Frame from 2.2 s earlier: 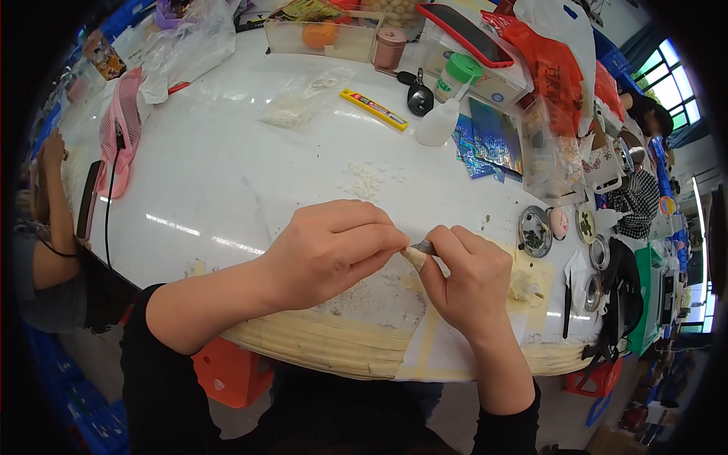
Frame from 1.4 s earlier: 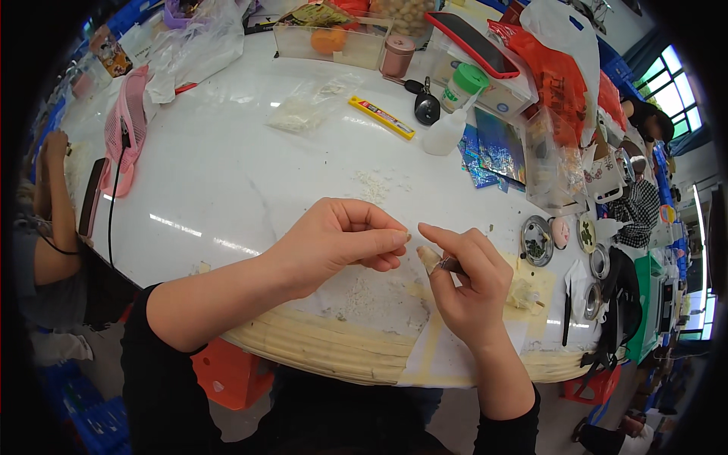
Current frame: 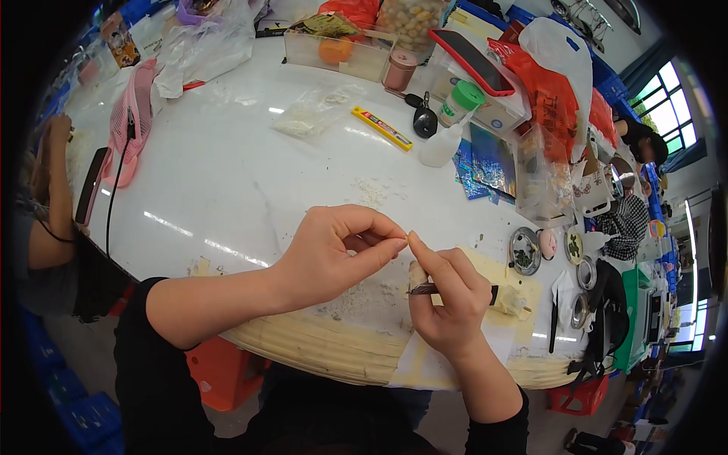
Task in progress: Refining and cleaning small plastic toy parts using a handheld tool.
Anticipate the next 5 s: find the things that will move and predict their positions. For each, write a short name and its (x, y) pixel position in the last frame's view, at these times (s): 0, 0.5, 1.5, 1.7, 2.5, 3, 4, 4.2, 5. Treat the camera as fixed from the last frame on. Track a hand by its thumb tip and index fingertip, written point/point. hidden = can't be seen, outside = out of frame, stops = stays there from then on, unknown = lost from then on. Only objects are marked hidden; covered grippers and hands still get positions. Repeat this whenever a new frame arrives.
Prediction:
metal scraping knife with dark handle: (429, 289) (413, 288) (426, 257) (424, 257) (424, 258) (424, 261) (422, 261) (426, 260) (436, 251)
tiny white plastic part: (407, 238) (401, 240) (414, 252) (414, 252) (414, 253) (413, 255) (414, 255) (413, 255) (369, 191)
left hand: (394, 247)/(398, 242) (388, 247)/(394, 239) (393, 255)/(410, 245) (395, 254)/(411, 246) (393, 256)/(411, 246) (392, 256)/(407, 249) (392, 256)/(409, 249) (392, 255)/(409, 247) (361, 193)/(361, 190)
right hand: (418, 277)/(413, 231) (413, 282)/(405, 234) (401, 264)/(427, 267) (405, 264)/(425, 267) (408, 266)/(424, 269) (408, 267)/(422, 268) (405, 268)/(424, 269) (406, 265)/(426, 268) (410, 253)/(439, 270)

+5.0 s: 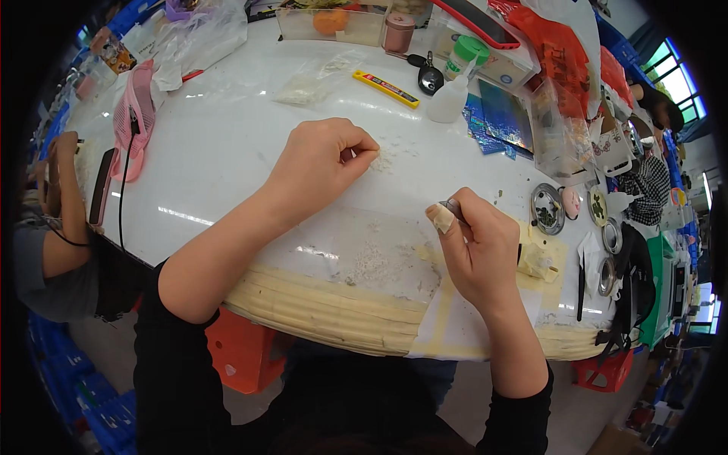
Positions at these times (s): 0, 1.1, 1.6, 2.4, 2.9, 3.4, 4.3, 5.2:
metal scraping knife with dark handle: (453, 207) (450, 207) (456, 213) (458, 219) (467, 217) (464, 228) (444, 213) (440, 216)
left hand: (369, 154)/(370, 151) (400, 217)/(391, 214) (409, 194)/(414, 196) (411, 196)/(414, 191) (413, 200)/(417, 202) (413, 199)/(415, 208) (399, 212)/(420, 201) (397, 215)/(419, 207)
right hand: (425, 211)/(457, 227) (424, 215)/(452, 227) (428, 221)/(431, 208) (429, 219)/(423, 206) (434, 219)/(431, 206) (444, 228)/(430, 200) (424, 214)/(449, 222) (429, 217)/(451, 222)

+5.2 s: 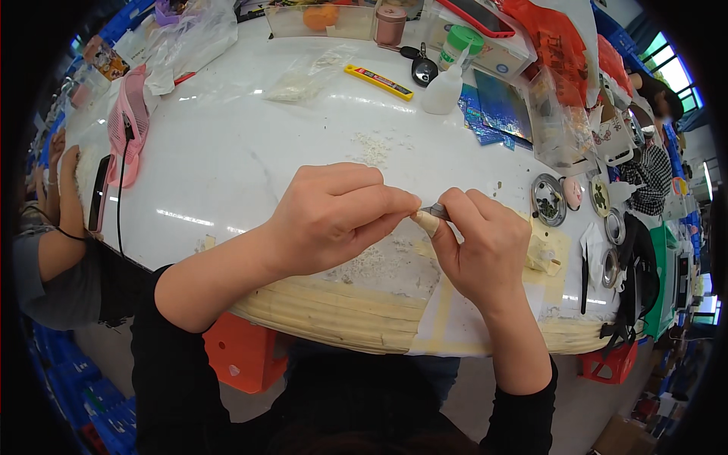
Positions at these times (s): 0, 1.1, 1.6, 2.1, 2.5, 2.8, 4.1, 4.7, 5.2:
metal scraping knife with dark handle: (438, 210) (437, 209) (438, 209) (439, 211) (437, 210) (433, 214) (466, 229) (470, 224) (462, 215)
tiny white plastic part: (420, 207) (419, 205) (419, 206) (421, 207) (419, 206) (419, 208) (420, 203) (417, 190) (411, 187)
left hand: (393, 210)/(415, 201) (392, 210)/(416, 200) (395, 211)/(415, 202) (394, 210)/(416, 201) (392, 210)/(416, 201) (391, 210)/(414, 201) (412, 207)/(413, 214) (404, 200)/(407, 203) (397, 196)/(400, 194)
right hand: (426, 212)/(449, 216) (422, 219)/(447, 214) (424, 219)/(447, 214) (422, 220)/(447, 217) (420, 220)/(446, 216) (420, 223)/(443, 219) (439, 225)/(427, 201) (443, 224)/(426, 193) (432, 223)/(428, 186)

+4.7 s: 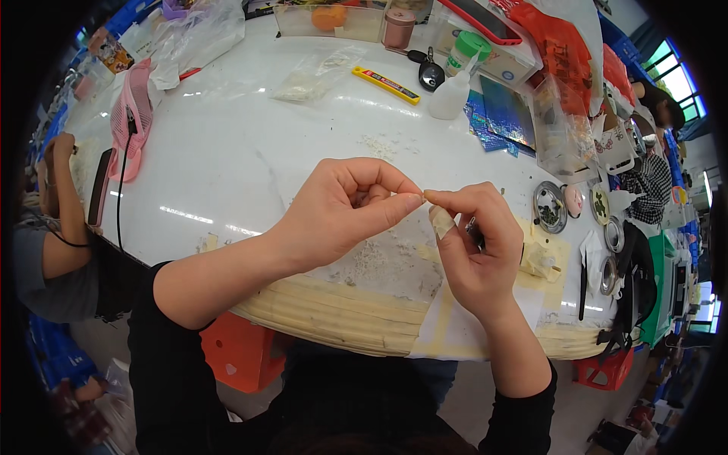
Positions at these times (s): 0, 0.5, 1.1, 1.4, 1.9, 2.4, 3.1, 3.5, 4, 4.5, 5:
metal scraping knife with dark handle: (474, 230) (467, 221) (441, 211) (441, 211) (439, 215) (443, 212) (441, 211) (439, 212) stops
tiny white plastic part: (423, 195) (417, 192) (423, 206) (423, 207) (423, 210) (415, 202) (420, 205) stops
right hand: (447, 229)/(432, 198) (437, 227)/(434, 191) (429, 222)/(451, 219) stops

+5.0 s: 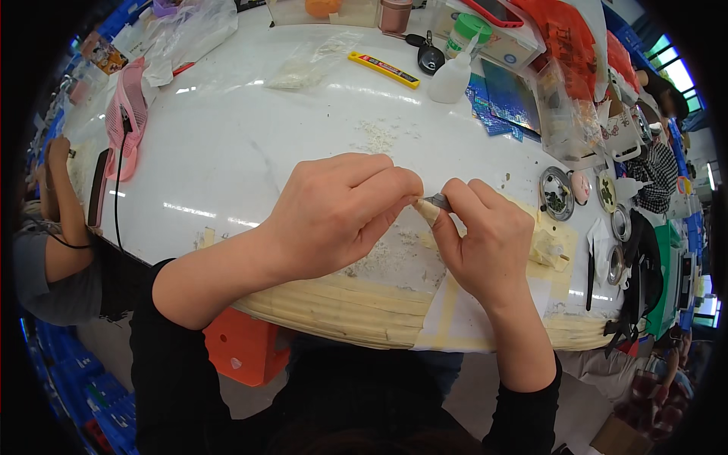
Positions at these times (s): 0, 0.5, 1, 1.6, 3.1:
metal scraping knife with dark handle: (439, 201) (443, 199) (442, 197) (430, 232) (455, 209)
tiny white plastic part: (421, 197) (412, 183) (375, 108) hidden hidden
left hand: (402, 196)/(410, 189) (401, 181)/(395, 188) (368, 104)/(374, 115) (347, 107)/(428, 149) (418, 217)/(426, 212)
right hand: (433, 211)/(452, 209) (431, 210)/(453, 208) (430, 207)/(452, 206) (432, 225)/(414, 203) (451, 220)/(441, 199)

